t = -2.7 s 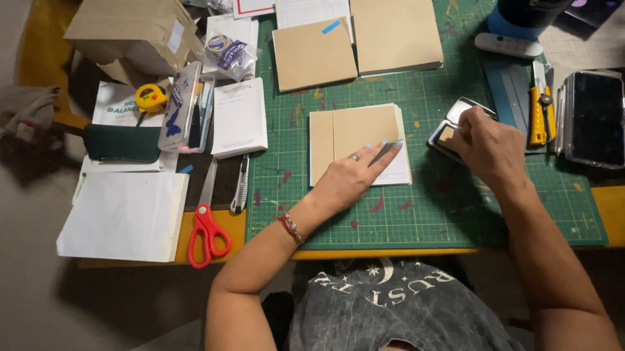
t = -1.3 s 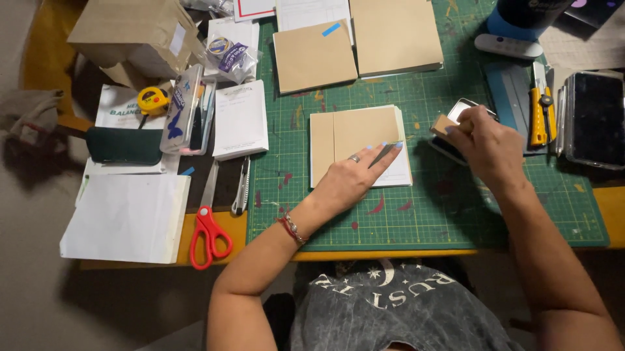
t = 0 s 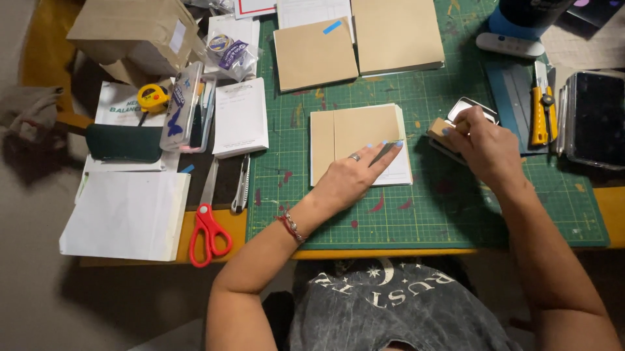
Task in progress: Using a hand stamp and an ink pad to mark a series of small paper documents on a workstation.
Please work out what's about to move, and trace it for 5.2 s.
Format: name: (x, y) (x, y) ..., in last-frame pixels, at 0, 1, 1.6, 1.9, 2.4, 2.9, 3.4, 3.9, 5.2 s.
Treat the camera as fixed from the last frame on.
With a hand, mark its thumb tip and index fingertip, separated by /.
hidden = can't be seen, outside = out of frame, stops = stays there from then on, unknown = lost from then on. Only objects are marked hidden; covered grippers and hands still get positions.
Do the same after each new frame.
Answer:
wooden hand stamp: (443, 130) (446, 131) (445, 134) (447, 134) (448, 137) (452, 138) (452, 139) (424, 146) (376, 167)
left hand: (365, 163)/(398, 146) (364, 163)/(396, 146) (363, 162)/(397, 146) (365, 163)/(397, 146) (364, 163)/(397, 146) (361, 165)/(395, 144) (369, 169)/(387, 136) (365, 153)/(382, 132) (363, 169)/(381, 142)
right hand: (450, 131)/(462, 123) (450, 130)/(462, 121) (449, 132)/(462, 125) (454, 133)/(465, 130) (456, 134)/(469, 126) (453, 138)/(472, 133) (458, 136)/(472, 135) (434, 143)/(448, 130) (384, 165)/(393, 164)

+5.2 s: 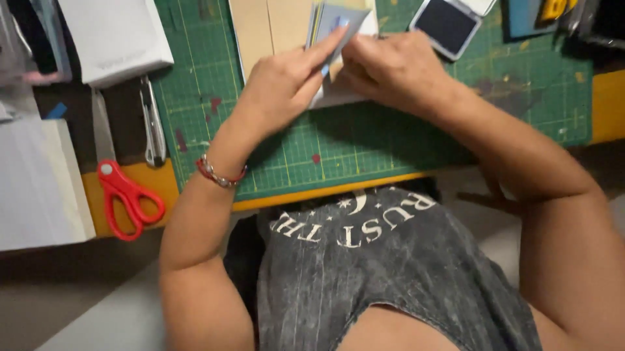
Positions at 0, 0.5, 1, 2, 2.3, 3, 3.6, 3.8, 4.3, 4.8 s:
wooden hand stamp: (339, 70) (398, 35) (449, 5) (458, 9) (462, 7) (462, 7) (462, 7) (462, 7) (462, 7) (443, 10)
left hand: (321, 69)/(344, 23) (321, 80)/(349, 55) (338, 105)/(345, 70) (337, 98)/(349, 64) (338, 97)/(350, 64) (338, 96)/(351, 64) (339, 96)/(351, 64) (340, 97)/(351, 65) (322, 82)/(353, 54) (314, 75)/(353, 34)

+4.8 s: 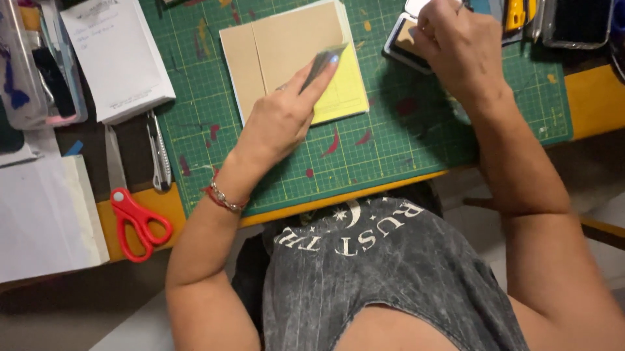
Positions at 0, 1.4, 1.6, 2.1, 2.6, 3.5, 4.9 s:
wooden hand stamp: (411, 35) (325, 96) (326, 92) (419, 22) (415, 26) (432, 24) (432, 24)
left hand: (303, 100)/(332, 62) (305, 93)/(318, 49) (307, 93)/(318, 48) (319, 106)/(332, 80) (323, 116)/(336, 83) stops
right hand: (416, 21)/(433, 22) (322, 83)/(334, 76) (327, 79)/(332, 70) (417, 9)/(441, 15) (416, 13)/(436, 22) (375, 63)/(382, 71) (367, 76)/(362, 79)

